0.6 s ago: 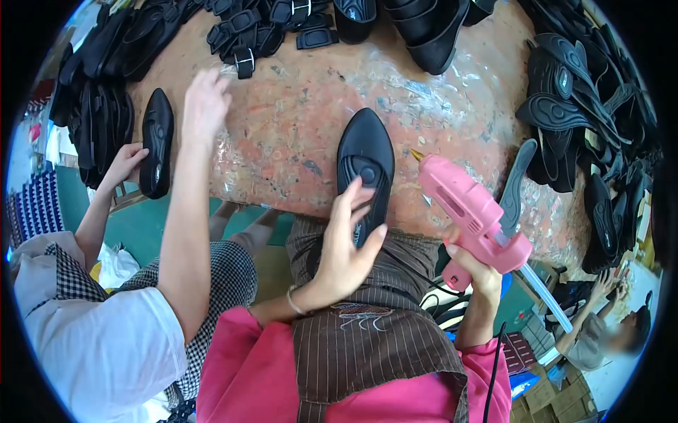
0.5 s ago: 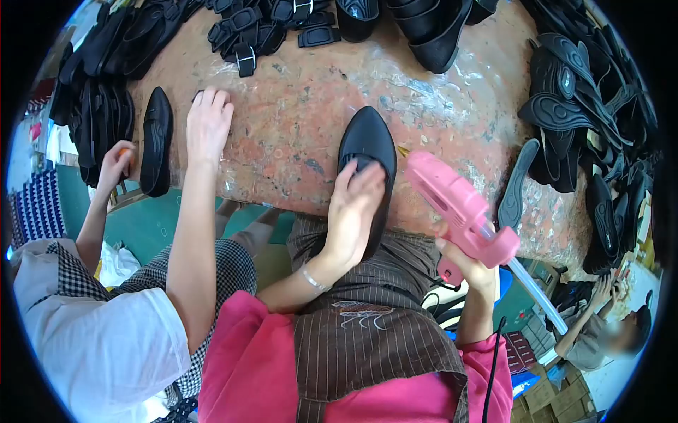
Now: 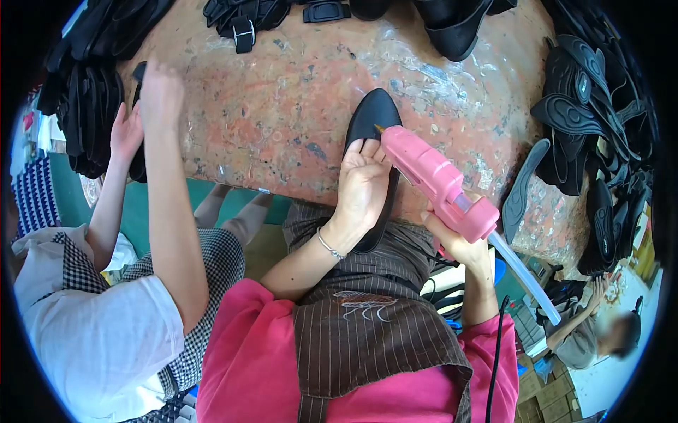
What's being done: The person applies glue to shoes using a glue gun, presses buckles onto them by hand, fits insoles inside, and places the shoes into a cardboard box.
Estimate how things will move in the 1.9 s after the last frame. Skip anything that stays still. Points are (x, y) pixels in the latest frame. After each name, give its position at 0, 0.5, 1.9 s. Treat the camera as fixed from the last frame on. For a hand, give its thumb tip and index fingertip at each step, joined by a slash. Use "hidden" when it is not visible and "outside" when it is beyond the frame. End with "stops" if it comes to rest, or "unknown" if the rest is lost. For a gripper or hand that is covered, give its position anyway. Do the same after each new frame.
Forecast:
pink glue gun: (436, 180) (440, 180) (533, 194)
black pointed flat shoe: (373, 135) (372, 136) (253, 104)
left hand: (387, 167)/(372, 143) (388, 164)/(378, 130) (394, 23)/(382, 4)
right hand: (426, 214)/(431, 210) (430, 214)/(437, 213) (518, 232)/(511, 214)

